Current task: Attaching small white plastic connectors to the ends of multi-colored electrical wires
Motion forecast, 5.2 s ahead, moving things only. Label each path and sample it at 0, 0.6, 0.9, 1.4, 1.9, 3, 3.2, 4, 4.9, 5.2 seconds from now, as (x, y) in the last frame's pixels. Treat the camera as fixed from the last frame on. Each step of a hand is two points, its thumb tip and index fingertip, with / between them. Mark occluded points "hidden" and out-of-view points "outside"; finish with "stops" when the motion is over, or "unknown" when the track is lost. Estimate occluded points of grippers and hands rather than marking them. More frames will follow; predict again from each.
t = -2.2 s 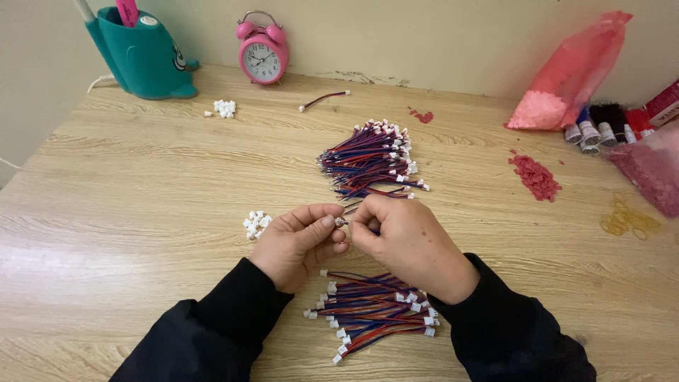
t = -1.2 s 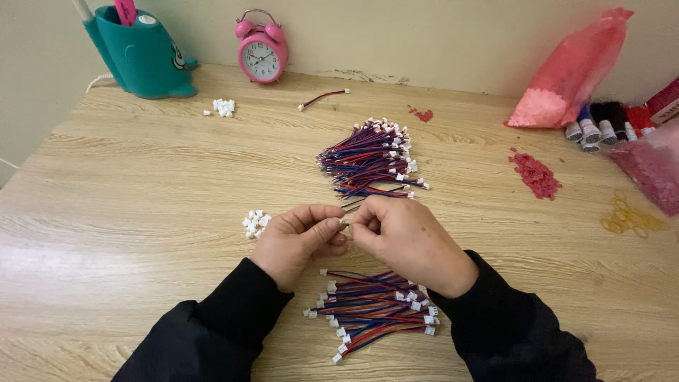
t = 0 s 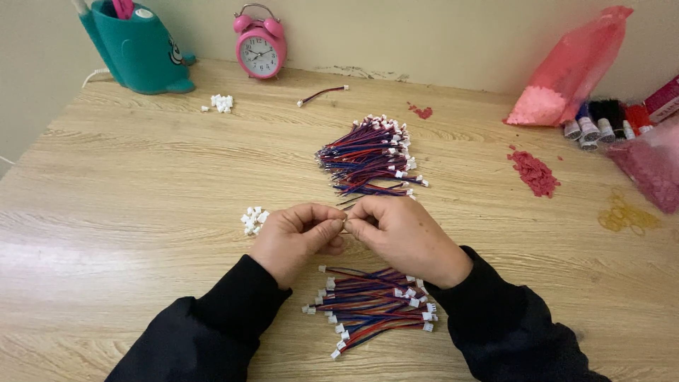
multi-colored wire cable: (350, 226) (351, 225) (349, 222) (343, 211) (343, 211) (347, 212) (347, 212) (362, 214) (382, 254) (370, 256)
small white plastic connector: (343, 222) (341, 221) (340, 218) (327, 209) (327, 207) (330, 212) (330, 212) (336, 215) (331, 248) (330, 261)
multi-colored wire cable: hidden hidden hidden hidden hidden hidden hidden hidden (373, 198) (382, 186)
left hand: (339, 223)/(342, 217) (336, 222)/(340, 215) (337, 219)/(339, 214) (323, 206)/(330, 203) (321, 206)/(329, 203) (324, 208)/(332, 205) (324, 208)/(333, 206) (331, 214)/(335, 212) (372, 269)/(375, 261) (344, 216)/(352, 203)
right hand: (350, 222)/(349, 225) (346, 220)/(348, 227) (348, 220)/(348, 226) (339, 220)/(330, 219) (339, 223)/(338, 225) (349, 209)/(351, 218) (349, 210)/(354, 219) (366, 206)/(361, 198) (400, 202)/(402, 194) (420, 170)/(410, 175)

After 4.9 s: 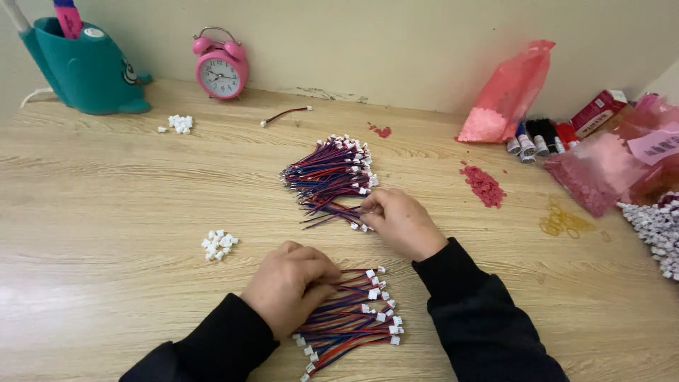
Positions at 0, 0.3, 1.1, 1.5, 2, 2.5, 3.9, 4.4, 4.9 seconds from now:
multi-colored wire cable: (348, 272) (334, 273) stops
multi-colored wire cable: (337, 215) (346, 204) (407, 178) (342, 177) (327, 213) (335, 215) (321, 215) (317, 231) (321, 239)
left hand: (338, 287)/(340, 279) (308, 235)/(316, 222) (343, 225)/(353, 219) (288, 202)/(312, 188) (326, 224)/(332, 222) (299, 225)/(302, 227) (305, 213)/(310, 214) (308, 229)/(308, 224) (239, 253)/(233, 232)
right hand: (364, 218)/(365, 211) (380, 188)/(372, 193) (438, 153)/(433, 168) (387, 169)/(374, 176) (335, 211)/(323, 208) (376, 194)/(365, 182) (332, 214)/(325, 211) (325, 232)/(323, 234) (322, 236)/(320, 239)

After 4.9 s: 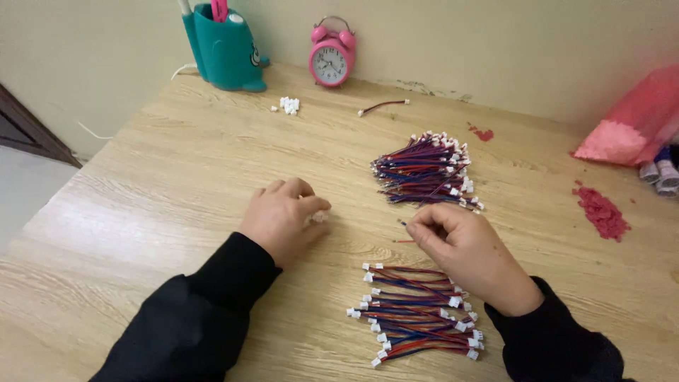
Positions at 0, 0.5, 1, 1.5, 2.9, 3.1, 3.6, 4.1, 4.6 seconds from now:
multi-colored wire cable: (412, 231) (415, 226) (426, 226) (417, 233) (421, 235) (422, 230) (414, 229) (413, 230) (418, 227)
small white plastic connector: (321, 216) (355, 210) (391, 202) (393, 217) (404, 224) (396, 217) (403, 224) (405, 228) (397, 218)
left hand: (326, 229)/(324, 209) (357, 202)/(350, 202) (381, 205)/(390, 196) (388, 207)/(399, 209) (400, 223)/(406, 213) (392, 216)/(399, 210) (399, 222)/(400, 223) (402, 222)/(402, 222) (393, 216)/(397, 215)
right hand: (413, 229)/(410, 231) (418, 222)/(423, 236) (431, 220)/(432, 232) (423, 227)/(422, 231) (427, 228)/(429, 233) (427, 227)/(429, 232) (426, 230)/(423, 233) (419, 227)/(417, 233) (424, 226)/(424, 231)

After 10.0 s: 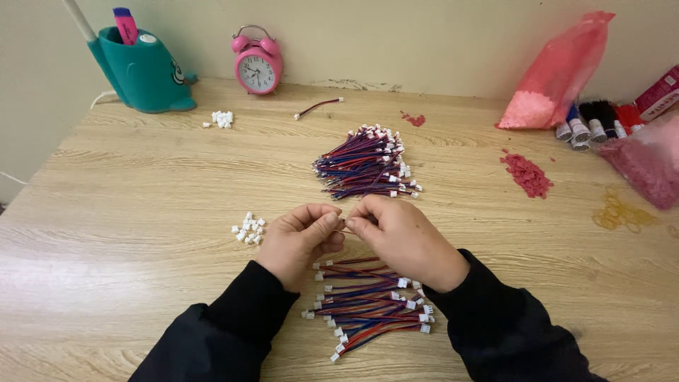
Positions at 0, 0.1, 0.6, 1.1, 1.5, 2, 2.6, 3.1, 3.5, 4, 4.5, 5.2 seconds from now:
left hand: (333, 216)/(337, 213) (333, 214)/(337, 210) (333, 213)/(336, 205) (336, 215)/(338, 215) (335, 214)/(339, 218) (337, 214)/(341, 220) (329, 212)/(335, 209) (329, 215)/(337, 210) (331, 217)/(338, 209) (333, 218)/(334, 203) (340, 224)/(337, 207) (328, 215)/(329, 201)
right hand: (352, 220)/(352, 224) (352, 221)/(352, 223) (359, 213)/(357, 217) (355, 219)/(352, 220) (353, 217)/(351, 220) (352, 220)/(350, 222) (354, 218)/(355, 221) (349, 217)/(353, 223) (352, 219)/(358, 225) (354, 221)/(358, 226) (349, 227)/(355, 232) (342, 224)/(338, 224)

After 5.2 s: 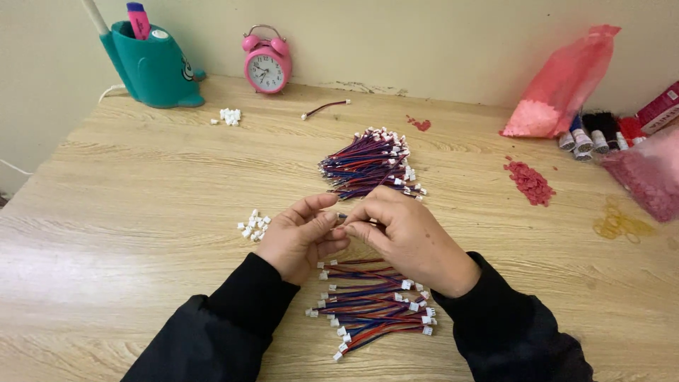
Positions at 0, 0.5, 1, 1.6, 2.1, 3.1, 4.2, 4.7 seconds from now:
multi-colored wire cable: (352, 221) (353, 217) (353, 217) (353, 217) (354, 218) (365, 215) (376, 254) (380, 253)
left hand: (333, 215)/(334, 202) (332, 215)/(334, 201) (332, 216)/(335, 202) (332, 216)/(336, 203) (332, 217)/(336, 204) (337, 217)/(337, 202) (348, 242)/(353, 234) (354, 242)/(357, 248)
right hand: (349, 224)/(345, 224) (353, 222)/(362, 227) (360, 222)/(361, 224) (357, 219)/(363, 224) (360, 214)/(366, 223) (351, 216)/(352, 207) (394, 188)/(387, 187) (387, 187)/(388, 187)

